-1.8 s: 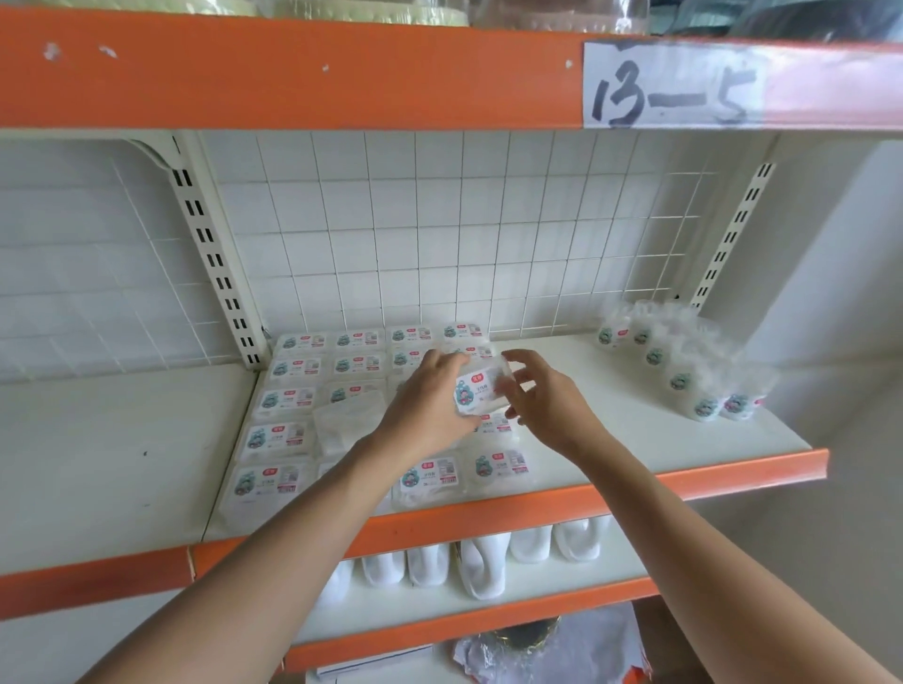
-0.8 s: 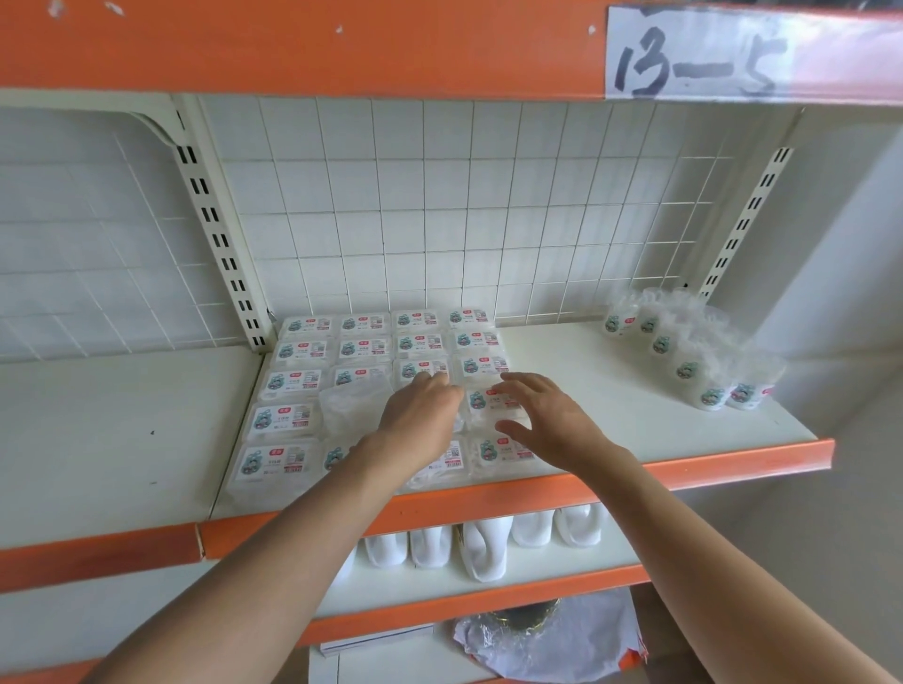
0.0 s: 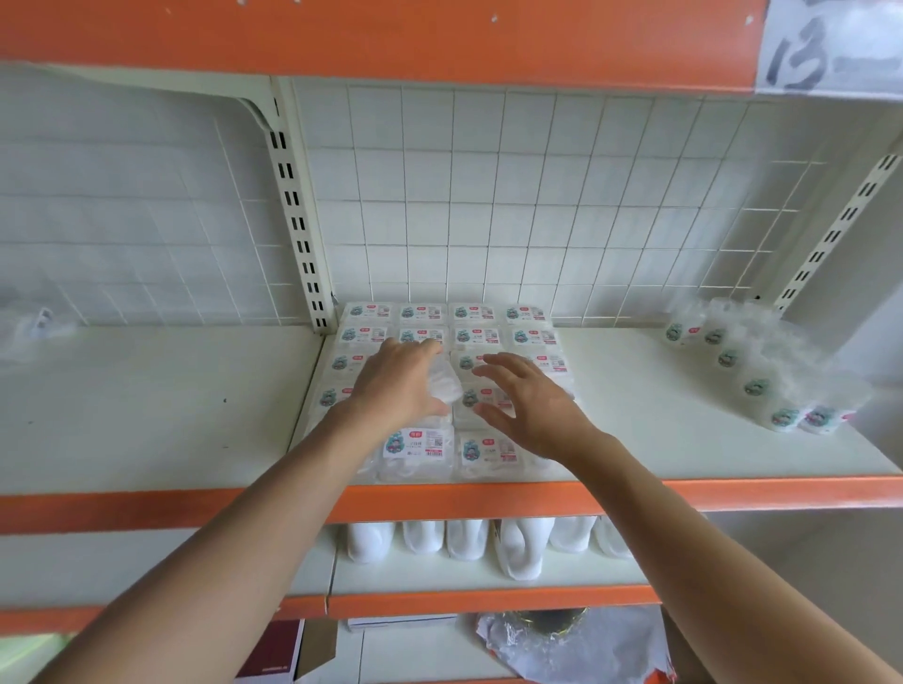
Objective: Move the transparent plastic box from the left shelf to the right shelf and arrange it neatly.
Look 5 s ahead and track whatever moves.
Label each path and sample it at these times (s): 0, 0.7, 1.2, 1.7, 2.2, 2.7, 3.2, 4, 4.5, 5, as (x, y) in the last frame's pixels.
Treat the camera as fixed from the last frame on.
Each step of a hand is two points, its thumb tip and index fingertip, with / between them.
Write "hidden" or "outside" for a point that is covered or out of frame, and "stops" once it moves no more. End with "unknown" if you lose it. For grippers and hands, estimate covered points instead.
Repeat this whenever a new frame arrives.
clear rectangular labeled plastic box: (435, 381) (484, 368) (502, 404) (509, 400) (495, 442) (486, 440) (472, 438) stops
left hand: (451, 406)/(440, 343) (491, 398)/(480, 338) (495, 384)/(484, 373) (497, 377)/(484, 372) (442, 433)/(445, 423) (453, 481)/(443, 440) (442, 477)/(439, 434) (2, 484)/outside outside outside
right hand: (475, 402)/(474, 366) (496, 404)/(507, 345) (517, 426)/(510, 366) (487, 426)/(500, 368) (512, 467)/(481, 424) (491, 464)/(476, 433) (491, 467)/(481, 438) (57, 477)/(73, 401) outside outside

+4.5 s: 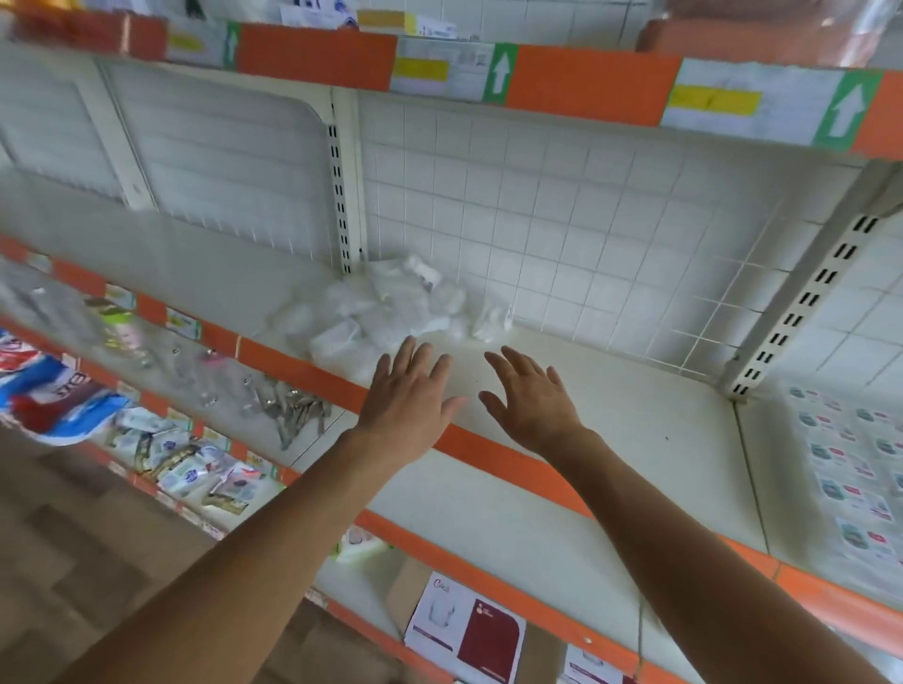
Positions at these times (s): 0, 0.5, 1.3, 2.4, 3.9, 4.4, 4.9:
clear rectangular labeled plastic box: hidden hidden (424, 285) outside outside outside outside
clear round plastic container: hidden hidden (483, 324) outside outside outside outside
left hand: (460, 390)/(444, 347) (422, 339)/(417, 311) (425, 317)/(428, 302) outside outside outside outside
right hand: (482, 389)/(491, 348) (469, 327)/(484, 301) (476, 346)/(501, 314) outside outside outside outside

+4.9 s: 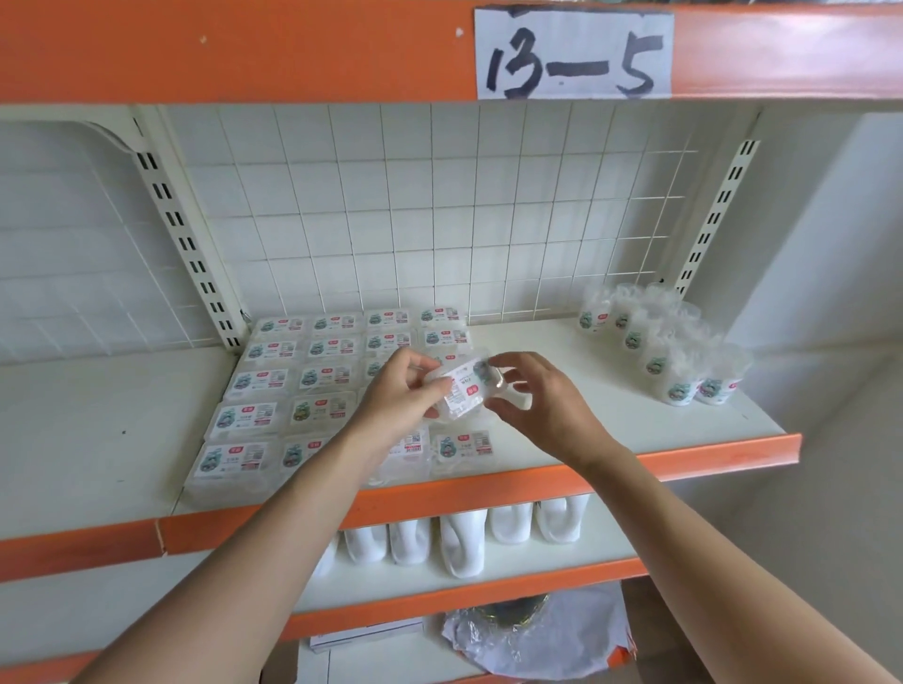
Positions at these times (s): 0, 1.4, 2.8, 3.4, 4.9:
clear rectangular labeled plastic box: (464, 386) (468, 437) hidden (471, 433) (471, 433)
clear round plastic container: (516, 394) (516, 394) (572, 368) (616, 341) (627, 304)
left hand: (446, 381)/(437, 369) (428, 460)/(425, 437) (544, 391)/(536, 369) (592, 375)/(578, 336) (607, 326)/(603, 301)
right hand: (487, 402)/(489, 365) (469, 465)/(460, 433) (566, 369)/(558, 342) (608, 335)/(611, 320) (620, 322)/(617, 306)

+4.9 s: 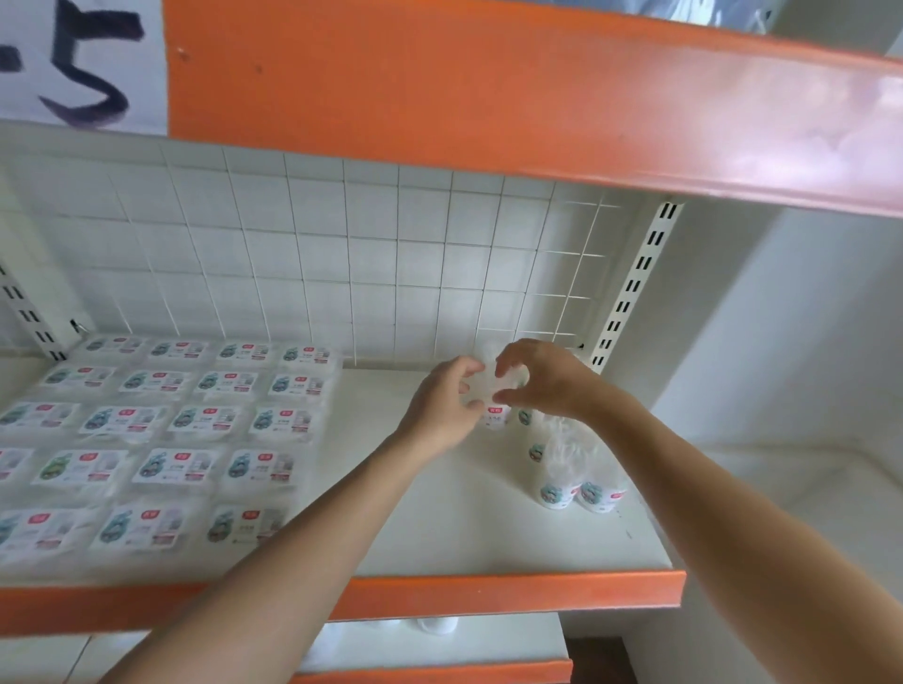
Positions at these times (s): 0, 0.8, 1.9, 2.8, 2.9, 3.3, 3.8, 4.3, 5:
left hand: (478, 400)/(483, 367) (492, 408)/(502, 381) (488, 380)/(490, 345) (305, 420)/(271, 356) (189, 455)/(142, 375) outside outside outside outside
right hand: (493, 397)/(496, 376) (537, 378)/(527, 364) (537, 380)/(529, 363) (339, 426)/(352, 345) (237, 457)/(256, 361) outside outside outside outside

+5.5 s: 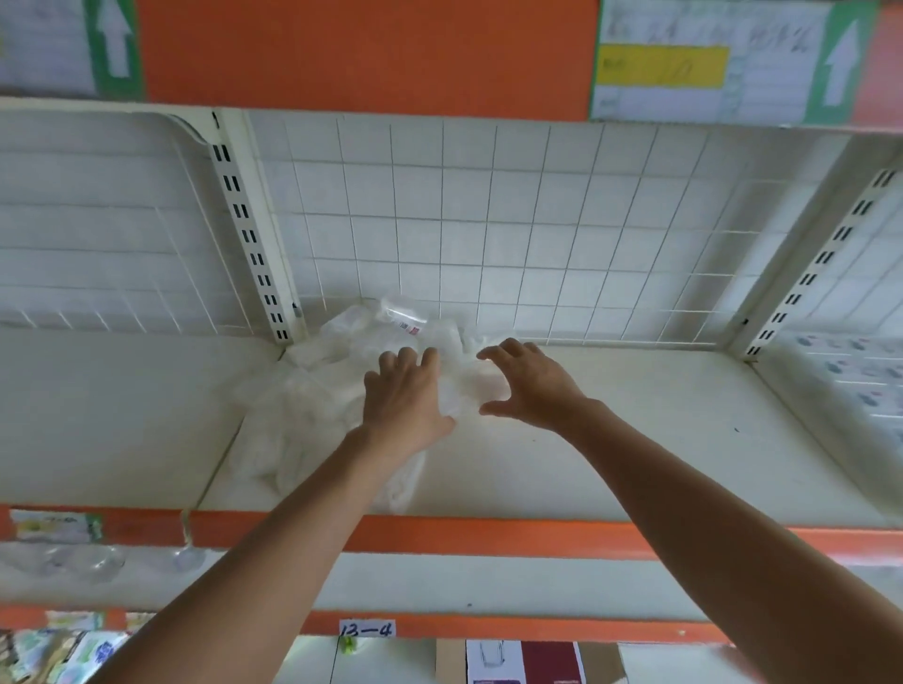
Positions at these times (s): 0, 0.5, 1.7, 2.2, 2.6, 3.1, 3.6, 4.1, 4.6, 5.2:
clear rectangular labeled plastic box: (484, 382) (671, 401) outside outside outside outside outside (848, 326) (838, 328) (838, 331)
clear rectangular labeled plastic box: (423, 388) (588, 402) outside outside outside stops
left hand: (455, 413)/(432, 365) (612, 426)/(592, 373) outside outside outside outside outside/(877, 319) (848, 334)/(841, 312) (835, 344)/(858, 335) (868, 353)/(840, 321)
right hand: (480, 410)/(479, 355) (662, 425)/(680, 369) outside outside outside outside outside (858, 347)/(849, 318) (850, 342)/(835, 323) (893, 350)/(873, 328)

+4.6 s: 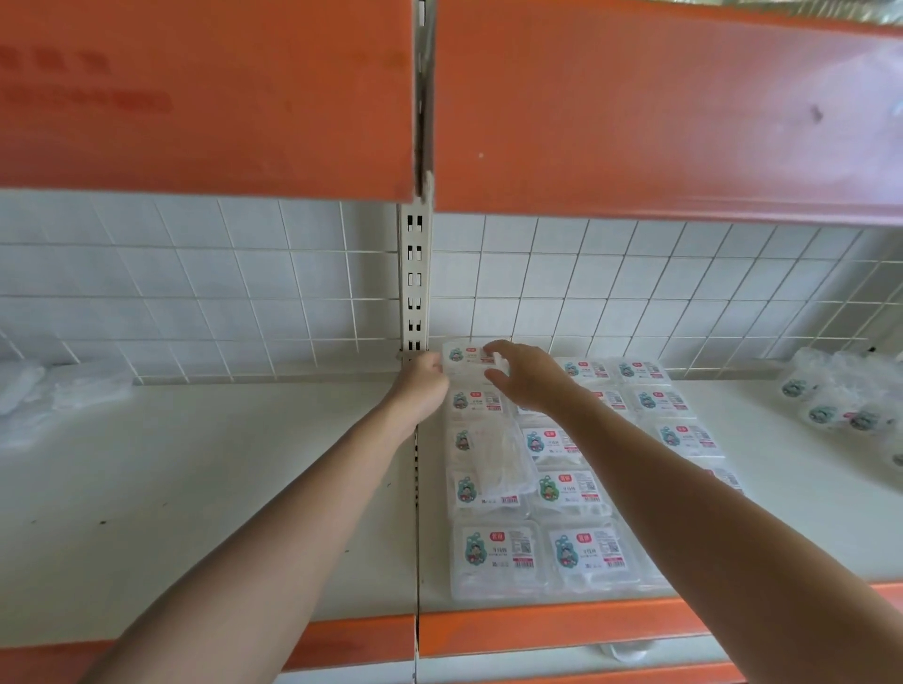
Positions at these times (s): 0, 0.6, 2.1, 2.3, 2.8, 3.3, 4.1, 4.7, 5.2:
clear rectangular labeled plastic box: (502, 458) (502, 458) (526, 434) (530, 436) (535, 400) (538, 363) (535, 360) (536, 359) hidden
left hand: (442, 375)/(468, 363) (457, 386)/(451, 348) (502, 420)/(504, 426) (518, 428)/(522, 429) (525, 403)/(498, 380) (469, 397)/(479, 358) (476, 400)/(480, 359) (490, 393)/(475, 352) (449, 397)/(415, 356)
right hand: (487, 368)/(487, 346) (498, 380)/(497, 353) (545, 404)/(548, 396) (541, 407)/(535, 394) (529, 434)/(538, 388) (551, 382)/(535, 359) (547, 372)/(535, 354) (531, 373)/(529, 345) (489, 400)/(487, 343)

